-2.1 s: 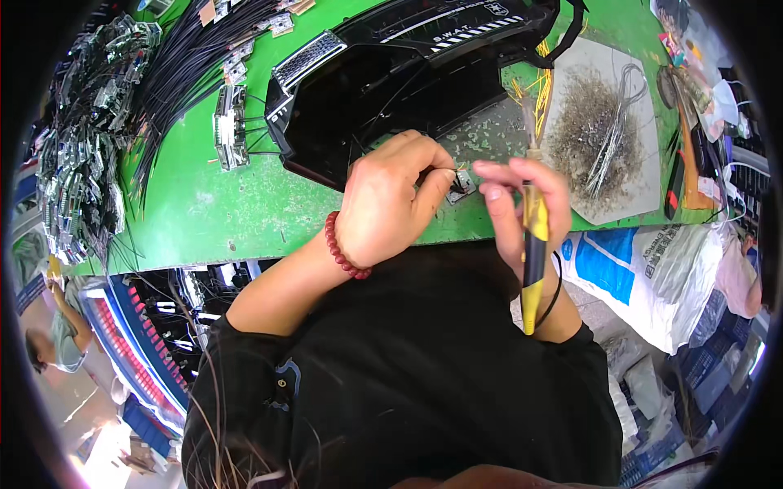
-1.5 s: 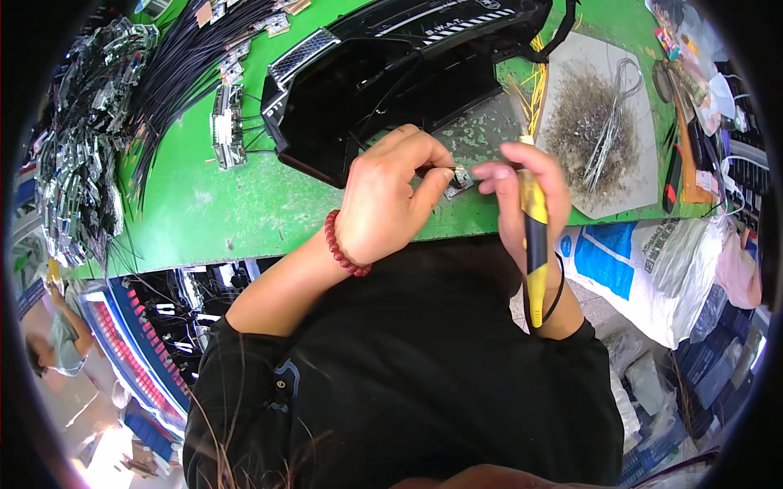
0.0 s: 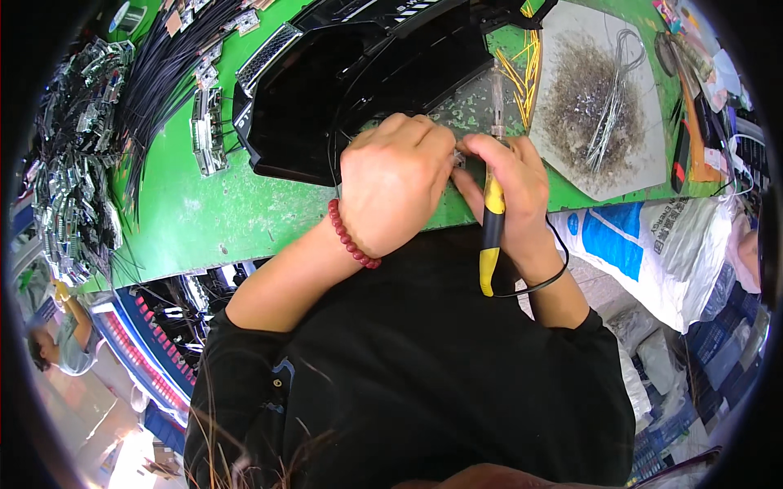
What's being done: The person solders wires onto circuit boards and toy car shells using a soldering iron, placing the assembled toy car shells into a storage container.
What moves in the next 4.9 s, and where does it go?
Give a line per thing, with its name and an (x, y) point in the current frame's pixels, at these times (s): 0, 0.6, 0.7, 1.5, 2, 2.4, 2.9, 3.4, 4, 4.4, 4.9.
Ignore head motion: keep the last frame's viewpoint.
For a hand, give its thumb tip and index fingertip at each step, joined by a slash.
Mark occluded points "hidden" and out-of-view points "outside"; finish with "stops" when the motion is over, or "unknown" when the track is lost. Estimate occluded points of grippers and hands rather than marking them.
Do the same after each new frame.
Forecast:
yellow and black soldering iron: (494, 196) (594, 230) (613, 243) (631, 247) (619, 240) (564, 214) stops
right hand: (466, 172)/(469, 141) (583, 211)/(579, 152) (617, 237)/(601, 173) (621, 217)/(627, 214) (612, 226)/(617, 217) (532, 195)/(544, 184) (523, 201)/(539, 188) (528, 201)/(543, 190) (518, 196)/(534, 186) (529, 197)/(545, 187) (526, 193)/(539, 184)

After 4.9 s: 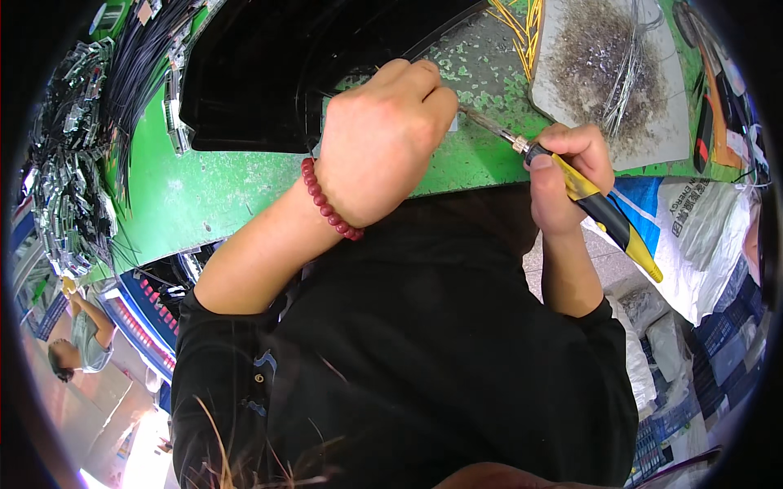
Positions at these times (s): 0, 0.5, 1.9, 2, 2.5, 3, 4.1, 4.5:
yellow and black soldering iron: (570, 181) (564, 179) (563, 191) (560, 188) (549, 181) (494, 137) (570, 191) (561, 194)
right hand: (531, 156)/(547, 146) (523, 153)/(540, 143) (522, 157)/(541, 143) (520, 159)/(539, 145) (502, 137)/(508, 117) (461, 130)/(462, 85) (533, 164)/(545, 150) (521, 173)/(538, 154)

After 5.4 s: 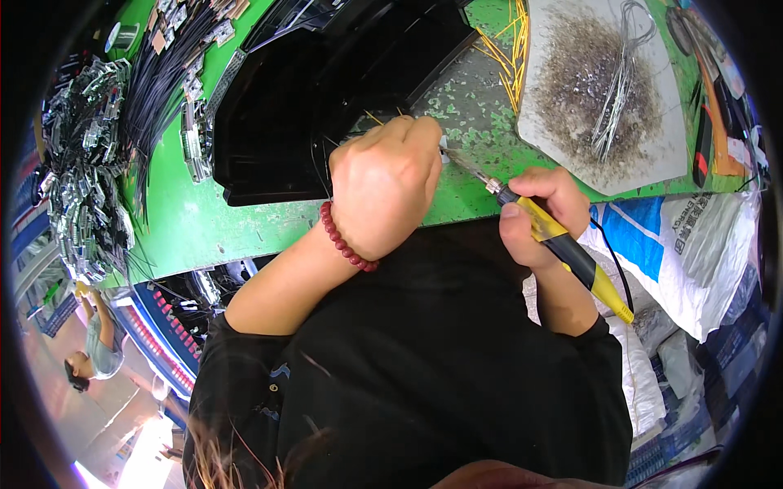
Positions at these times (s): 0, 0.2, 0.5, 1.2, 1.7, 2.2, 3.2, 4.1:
yellow and black soldering iron: (541, 225) (536, 222) (555, 221) (499, 184) (497, 203) (501, 199) (501, 196) (555, 204)
black toy car shell: (336, 90) (336, 90) (336, 90) (336, 90) (336, 90) (346, 57) (328, 63) (328, 63)
small circuit board with several wires: (443, 149) (440, 148) (442, 150) (447, 141) (455, 154) (458, 157) (457, 154) (496, 163)
left hand: (427, 144)/(419, 155) (426, 147)/(418, 153) (426, 148)/(419, 152) (431, 156)/(422, 146) (432, 156)/(425, 150) (382, 128)/(374, 95) (427, 82)/(459, 55) (445, 162)/(453, 154)
right hand: (502, 207)/(517, 187) (497, 203)/(515, 184) (523, 201)/(539, 181) (455, 157)/(463, 132) (471, 162)/(468, 153) (471, 167)/(470, 158) (471, 164)/(473, 155) (498, 164)/(541, 135)

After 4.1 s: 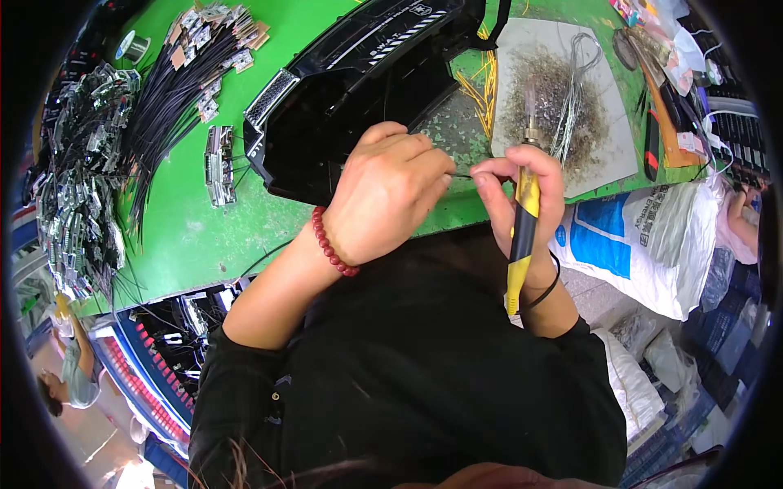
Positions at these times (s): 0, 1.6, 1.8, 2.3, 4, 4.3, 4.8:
yellow and black soldering iron: (527, 203) (520, 193) (521, 198) (540, 210) (576, 248) (547, 245) (539, 239)
small circuit board with several wires: (478, 176) (453, 189) (458, 187) (444, 177) (448, 177) stops
left hand: (439, 178)/(445, 170) (445, 187)/(441, 183) (444, 185)/(442, 180) (430, 178)/(433, 174) stops
right hand: (479, 179)/(511, 150) (463, 193)/(494, 142) (464, 189)/(495, 152) (511, 186)/(523, 151) (567, 236)/(569, 225) (528, 236)/(535, 225) (513, 225)/(521, 215)

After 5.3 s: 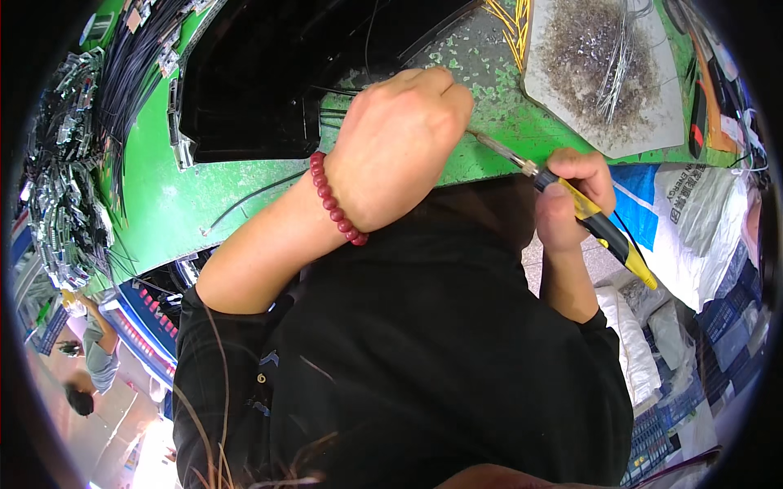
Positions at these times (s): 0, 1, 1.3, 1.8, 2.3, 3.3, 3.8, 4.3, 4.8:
yellow and black soldering iron: (575, 203) (586, 200) (574, 184) (518, 134) (590, 78) (574, 149) (514, 120) (508, 109) (509, 114)
black toy car shell: (312, 59) (312, 59) (312, 59) (312, 59) (312, 59) outside (171, 306) (253, 405) (306, 372)
small circuit board with several wires: hidden hidden (469, 118) (461, 101) (472, 6) hidden hidden hidden hidden
left hand: (445, 120)/(447, 115) (447, 121)/(447, 117) (446, 121)/(449, 114) (415, 123)/(411, 81) (264, 140)/(278, 98) outside (143, 338)/(145, 336) (251, 419)/(253, 422) (304, 372)/(309, 376)
right hand: (547, 184)/(556, 170) (565, 180)/(570, 167) (549, 171)/(564, 123) (465, 107)/(464, 88) (491, 16)/outside (504, 64)/(494, 14) (439, 62)/(441, 30) (431, 60)/(430, 30) (431, 62)/(427, 29)

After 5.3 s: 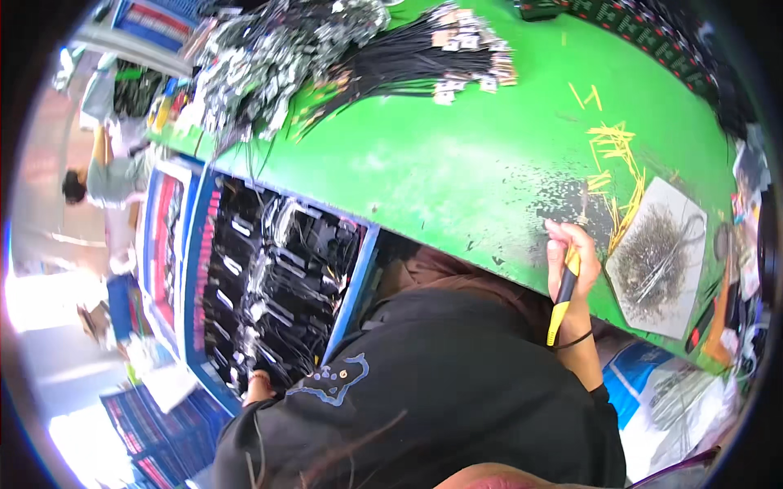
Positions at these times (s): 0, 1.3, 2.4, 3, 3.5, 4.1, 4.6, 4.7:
yellow and black soldering iron: (571, 269) (579, 262) (611, 292) (646, 372) (641, 372) (611, 323) (594, 307) (592, 308)
small circuit board with one black wire: hidden (416, 92) (555, 235) stops
short yellow wire: hidden hidden hidden hidden (556, 185) (538, 238) stops
left hand: (257, 363)/(257, 363) (522, 181)/(529, 174) (508, 206)/(512, 201) (577, 161)/(574, 155) (548, 183)/(552, 178) (527, 234)/(530, 230) (534, 234)/(533, 232) (534, 235)/(533, 233)
right hand: (553, 241)/(562, 225) (546, 240)/(569, 218) (599, 265)/(612, 254) (650, 351)/(653, 333) (642, 354)/(644, 349) (602, 308)/(609, 301) (582, 288)/(588, 284) (579, 288)/(586, 284)

